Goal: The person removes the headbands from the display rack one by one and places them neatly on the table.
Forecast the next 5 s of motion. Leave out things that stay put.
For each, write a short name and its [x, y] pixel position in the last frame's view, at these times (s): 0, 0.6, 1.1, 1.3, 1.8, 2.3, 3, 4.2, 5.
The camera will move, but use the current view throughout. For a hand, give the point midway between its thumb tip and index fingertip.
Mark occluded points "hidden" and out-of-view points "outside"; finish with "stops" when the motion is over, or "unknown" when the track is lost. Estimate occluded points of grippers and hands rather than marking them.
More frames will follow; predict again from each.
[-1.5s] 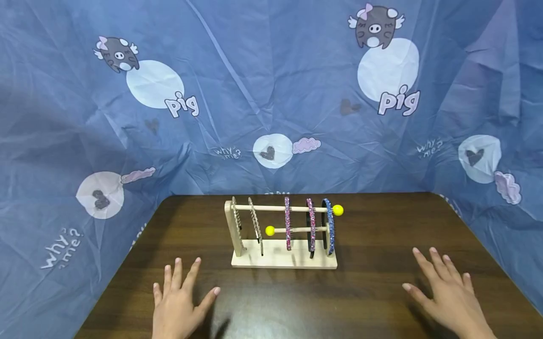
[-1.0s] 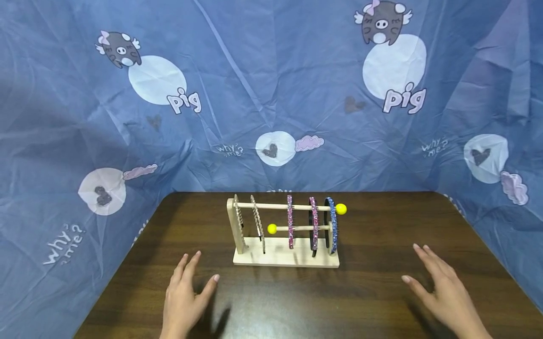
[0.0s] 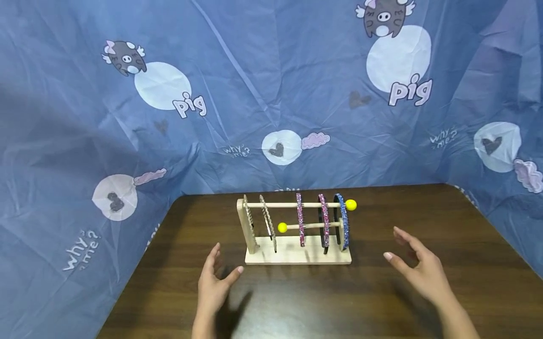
blue sparkly headband: [344, 215] [344, 215] [344, 215] [344, 215] [344, 215] [343, 214] [345, 210] [364, 187] [369, 194]
left hand: [229, 251] [240, 246] [243, 242] [245, 242] [252, 240] [253, 244] stops
right hand: [381, 238] [364, 233] [352, 233] [346, 232] [340, 232] [340, 233] [342, 230] [357, 214] [364, 210]

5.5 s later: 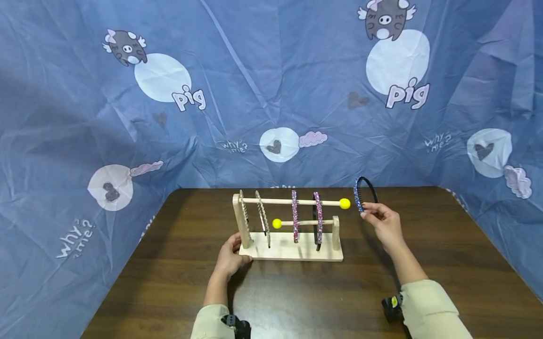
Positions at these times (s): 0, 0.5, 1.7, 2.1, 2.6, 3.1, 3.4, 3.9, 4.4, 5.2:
blue sparkly headband: [362, 194] [359, 198] [364, 205] stops
right hand: [356, 207] [348, 209] [350, 212] [349, 206] [347, 207] [348, 215] [339, 224] [322, 229] [315, 233] [320, 231]

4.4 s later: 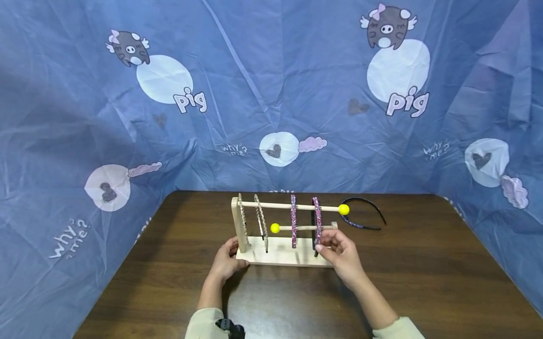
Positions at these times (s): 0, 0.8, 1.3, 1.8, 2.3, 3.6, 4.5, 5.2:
magenta sparkly headband: [318, 218] [322, 211] [336, 202] [346, 195] [363, 192] [407, 203] [420, 207] [420, 211]
right hand: [313, 238] [319, 236] [329, 229] [338, 225] [353, 222] [395, 222] [407, 220] [406, 218]

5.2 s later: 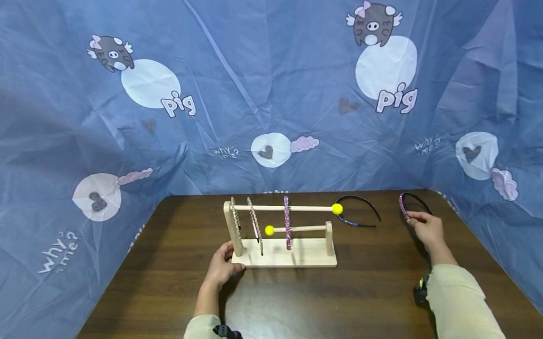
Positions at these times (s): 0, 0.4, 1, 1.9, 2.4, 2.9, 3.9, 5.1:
pink-purple sparkly headband: [287, 220] [287, 220] [287, 220] [287, 220] [287, 220] [287, 220] [294, 209] [340, 189]
right hand: [399, 214] [392, 220] [392, 221] [394, 219] [356, 226] [307, 234] [291, 229] [333, 213]

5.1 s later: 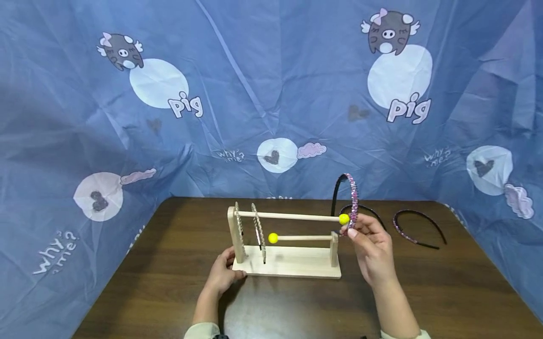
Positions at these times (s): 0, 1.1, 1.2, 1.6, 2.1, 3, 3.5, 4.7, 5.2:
pink-purple sparkly headband: [350, 198] [372, 231] [370, 236] [369, 252] [368, 259] [373, 263] stops
beige braided headband: [259, 229] [259, 229] [259, 229] [259, 229] [259, 229] [259, 229] [259, 229] [258, 228] [274, 215]
right hand: [343, 222] [368, 248] [366, 254] [366, 267] [357, 272] [331, 248] [293, 242] [266, 240] [277, 235]

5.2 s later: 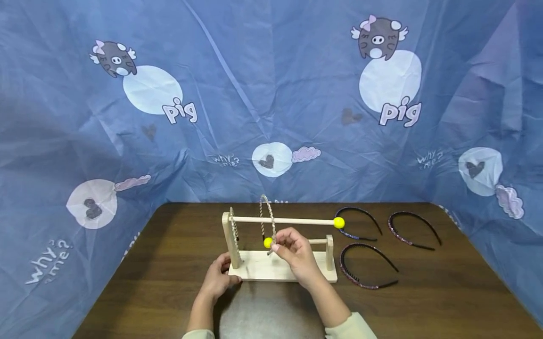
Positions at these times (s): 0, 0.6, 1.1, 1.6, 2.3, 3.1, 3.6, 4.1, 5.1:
beige braided headband: [269, 218] [305, 199] [339, 198] [371, 207] [405, 226] [440, 254] [430, 263] stops
right hand: [272, 239] [307, 227] [339, 229] [369, 235] [395, 248] [413, 271] [415, 279] [414, 280] [414, 263]

